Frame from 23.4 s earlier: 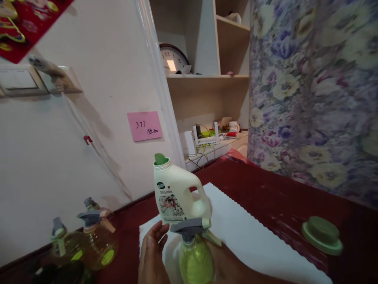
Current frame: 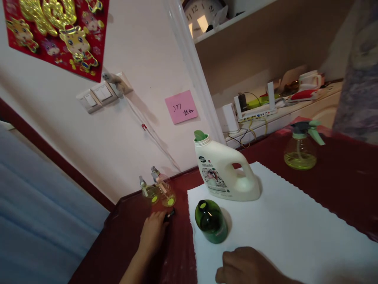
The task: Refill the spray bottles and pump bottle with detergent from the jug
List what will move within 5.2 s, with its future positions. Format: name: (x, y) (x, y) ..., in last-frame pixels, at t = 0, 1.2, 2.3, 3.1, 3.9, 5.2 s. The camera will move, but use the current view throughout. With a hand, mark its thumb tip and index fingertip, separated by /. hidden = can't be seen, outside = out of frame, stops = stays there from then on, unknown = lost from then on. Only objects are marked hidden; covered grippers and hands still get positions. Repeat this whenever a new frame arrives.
black pump head with tube: (168, 215) (185, 180) (199, 200) (203, 200) (202, 202) (206, 202)
left hand: (165, 223)/(171, 212) (189, 182)/(183, 176) (204, 205)/(196, 199) (212, 211)/(202, 196) (219, 220)/(203, 198) (216, 220)/(205, 199)
right hand: outside (222, 238)/(216, 203) (211, 231)/(204, 200) (211, 205)/(208, 191) (202, 210)/(205, 205) (204, 210)/(205, 202)

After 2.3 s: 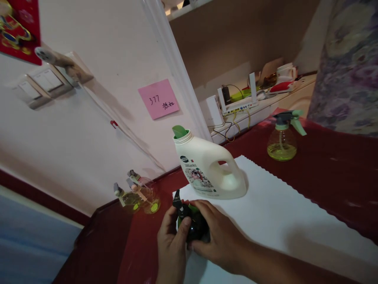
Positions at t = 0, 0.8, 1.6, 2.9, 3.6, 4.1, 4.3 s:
black pump head with tube: (182, 209) (190, 207) (193, 205) (198, 204) stops
left hand: (187, 215)/(179, 207) (196, 223)/(185, 203) (204, 230)/(187, 206) (201, 231)/(189, 207) stops
right hand: (196, 244)/(188, 208) (195, 215)/(191, 197) (185, 221)/(189, 214) (188, 221)/(189, 211) (182, 222)/(189, 206) (184, 221)/(192, 205) (186, 228)/(188, 201)

